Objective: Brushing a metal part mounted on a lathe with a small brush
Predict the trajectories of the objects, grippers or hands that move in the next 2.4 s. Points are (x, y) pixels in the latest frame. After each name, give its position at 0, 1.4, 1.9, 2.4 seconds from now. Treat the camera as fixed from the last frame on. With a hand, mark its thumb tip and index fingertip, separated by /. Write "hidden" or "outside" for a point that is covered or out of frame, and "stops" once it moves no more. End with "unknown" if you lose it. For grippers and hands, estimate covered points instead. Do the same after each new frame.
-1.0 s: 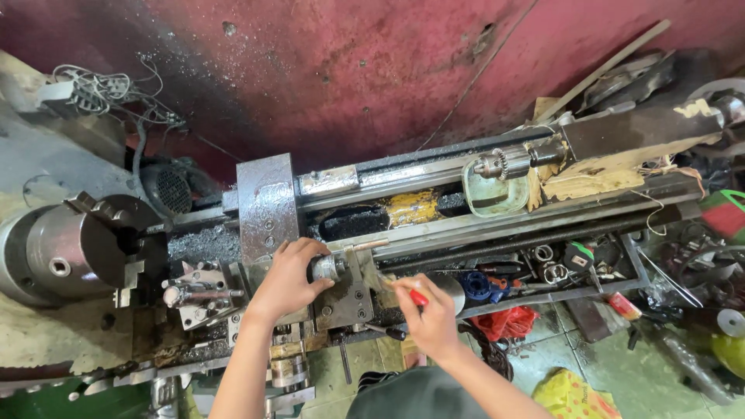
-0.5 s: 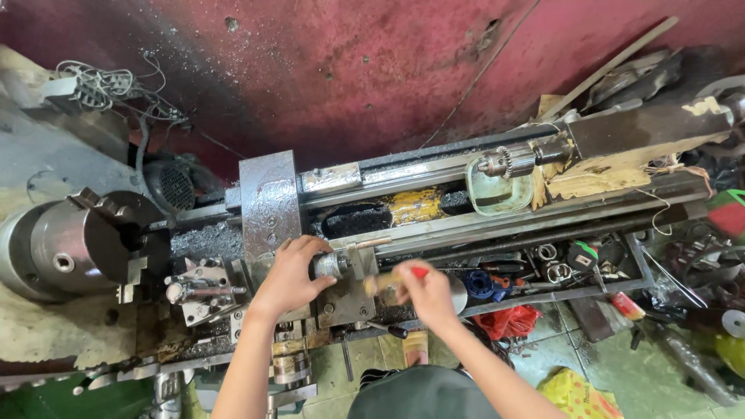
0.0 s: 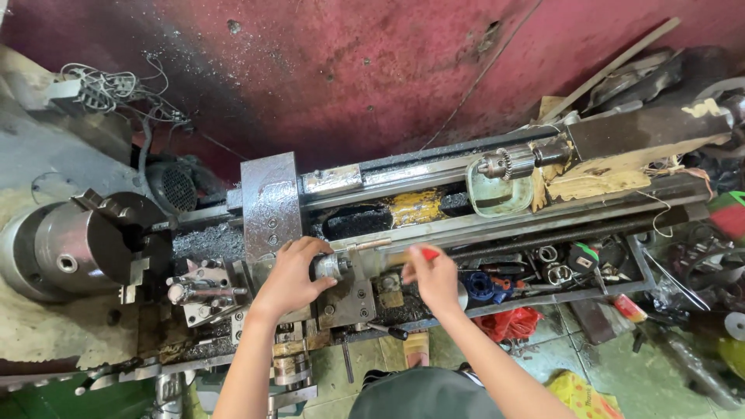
small brush with red-tipped wooden handle: (403, 257) (378, 266) (374, 262) (373, 269)
right hand: (413, 248)/(407, 253) (385, 259)/(380, 262) (379, 254)/(375, 255) (377, 259)/(373, 260)

